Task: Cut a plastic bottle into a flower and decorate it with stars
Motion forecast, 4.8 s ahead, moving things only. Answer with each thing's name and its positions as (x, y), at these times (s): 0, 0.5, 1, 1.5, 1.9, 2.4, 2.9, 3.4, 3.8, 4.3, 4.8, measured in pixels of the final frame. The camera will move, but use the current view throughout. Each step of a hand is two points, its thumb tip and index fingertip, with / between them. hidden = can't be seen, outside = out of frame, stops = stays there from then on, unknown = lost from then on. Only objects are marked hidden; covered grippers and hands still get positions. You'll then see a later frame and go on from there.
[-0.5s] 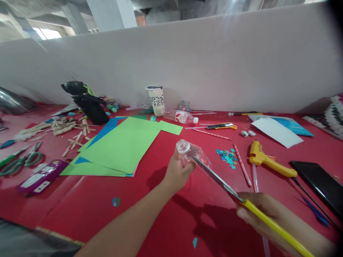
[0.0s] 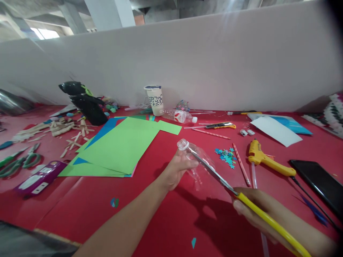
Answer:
clear cut plastic bottle top: (192, 159) (191, 156) (192, 157) (194, 160) (194, 160) (182, 151) (185, 152) (185, 152) (184, 150) (187, 152) (190, 155)
large yellow-handled scissors: (238, 195) (240, 188) (236, 191) (237, 193) (237, 193) (238, 200) (238, 204) (239, 204) (239, 203) (239, 205) (238, 205)
left hand: (197, 161)/(195, 149) (185, 146)/(191, 146) (188, 156)/(192, 147) (197, 161)/(199, 152) (197, 156)/(194, 148) (182, 142)/(185, 141) (184, 144)/(186, 143) (185, 144)/(185, 142) (183, 144)/(184, 142) (186, 146)/(185, 144) (190, 149)/(190, 146)
right hand: (227, 201)/(246, 217) (229, 195)/(242, 208) (225, 198)/(241, 210) (224, 197)/(238, 210) (228, 198)/(239, 210) (231, 209)/(236, 218) (230, 214)/(238, 221) (232, 207)/(241, 222) (226, 210)/(235, 219) (228, 209)/(236, 219) (229, 211)/(234, 221)

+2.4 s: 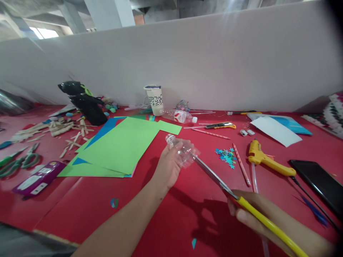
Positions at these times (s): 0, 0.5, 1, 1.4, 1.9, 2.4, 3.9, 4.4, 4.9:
clear cut plastic bottle top: (182, 151) (185, 152) (186, 152) (185, 150) (187, 152) (191, 155) stops
large yellow-handled scissors: (239, 200) (239, 204) (240, 204) (240, 203) (240, 205) (238, 206) (240, 204) (240, 205) (242, 206)
left hand: (182, 142)/(185, 141) (184, 144)/(186, 143) (185, 144)/(186, 142) (184, 144)/(185, 142) (187, 146)/(186, 144) (191, 149)/(190, 146) (197, 152)/(194, 148) stops
right hand: (232, 210)/(236, 218) (231, 214)/(239, 221) (233, 208)/(241, 222) (227, 211)/(236, 219) (229, 209)/(236, 220) (230, 212)/(234, 221) (235, 210)/(238, 226) (236, 209)/(246, 226) (236, 210)/(246, 227)

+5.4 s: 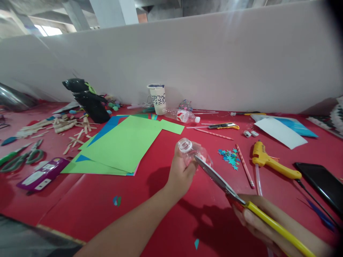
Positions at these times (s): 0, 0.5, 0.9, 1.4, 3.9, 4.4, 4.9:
clear cut plastic bottle top: (195, 155) (193, 153) (191, 152) (194, 156) (199, 162) (181, 149) (187, 152)
large yellow-handled scissors: (247, 205) (247, 201) (247, 202) (248, 187) (245, 192) (245, 198) (245, 205)
left hand: (199, 156)/(198, 147) (194, 158)/(196, 146) (193, 156)/(195, 145) (195, 157)/(191, 142) (199, 159)/(198, 151) (180, 144)/(183, 141) (186, 147)/(187, 143)
right hand: (240, 208)/(255, 225) (241, 204)/(250, 227) (231, 208)/(254, 225) (240, 193)/(256, 208) (236, 197)/(243, 211) unknown

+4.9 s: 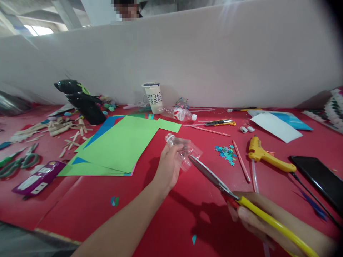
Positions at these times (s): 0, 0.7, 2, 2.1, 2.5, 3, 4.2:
left hand: (183, 146)/(183, 141) (176, 146)/(182, 141) (184, 150)/(185, 142) (184, 151)/(186, 142) (190, 148)/(187, 142) (182, 142)/(184, 140) (182, 143)/(183, 139)

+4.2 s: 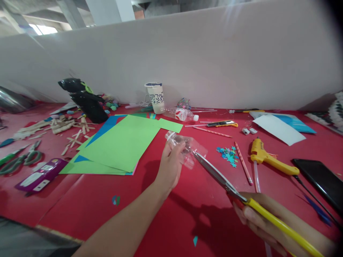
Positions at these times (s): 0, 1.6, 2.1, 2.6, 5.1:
clear cut plastic bottle top: (186, 148) (190, 150) (194, 154) stops
left hand: (184, 143)/(185, 139) (188, 145)/(189, 141) (192, 149)/(192, 143) (191, 148)/(193, 143) (195, 158)/(197, 146)
right hand: (242, 207)/(256, 223) (241, 213)/(253, 223) (238, 208)/(249, 223) (241, 212)/(249, 224) (244, 210)/(260, 226)

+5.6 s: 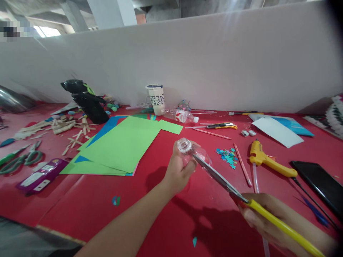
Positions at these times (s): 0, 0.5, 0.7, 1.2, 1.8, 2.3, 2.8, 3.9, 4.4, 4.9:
clear cut plastic bottle top: (194, 155) (191, 154) (191, 155) (191, 157) (192, 159) (195, 158) (181, 149) (187, 152) (185, 149) (188, 152)
large yellow-handled scissors: (249, 203) (242, 196) (240, 193) (238, 192) (237, 192) (240, 189) (242, 205) (245, 207) (244, 207) hidden
left hand: (195, 159)/(196, 148) (185, 150)/(187, 143) (187, 153)/(189, 143) (185, 154)/(189, 145) (185, 155)/(190, 144) (194, 154)/(194, 148) (178, 140)/(182, 139) (185, 143)/(184, 140) (184, 143)/(186, 140) (187, 146)/(189, 143)

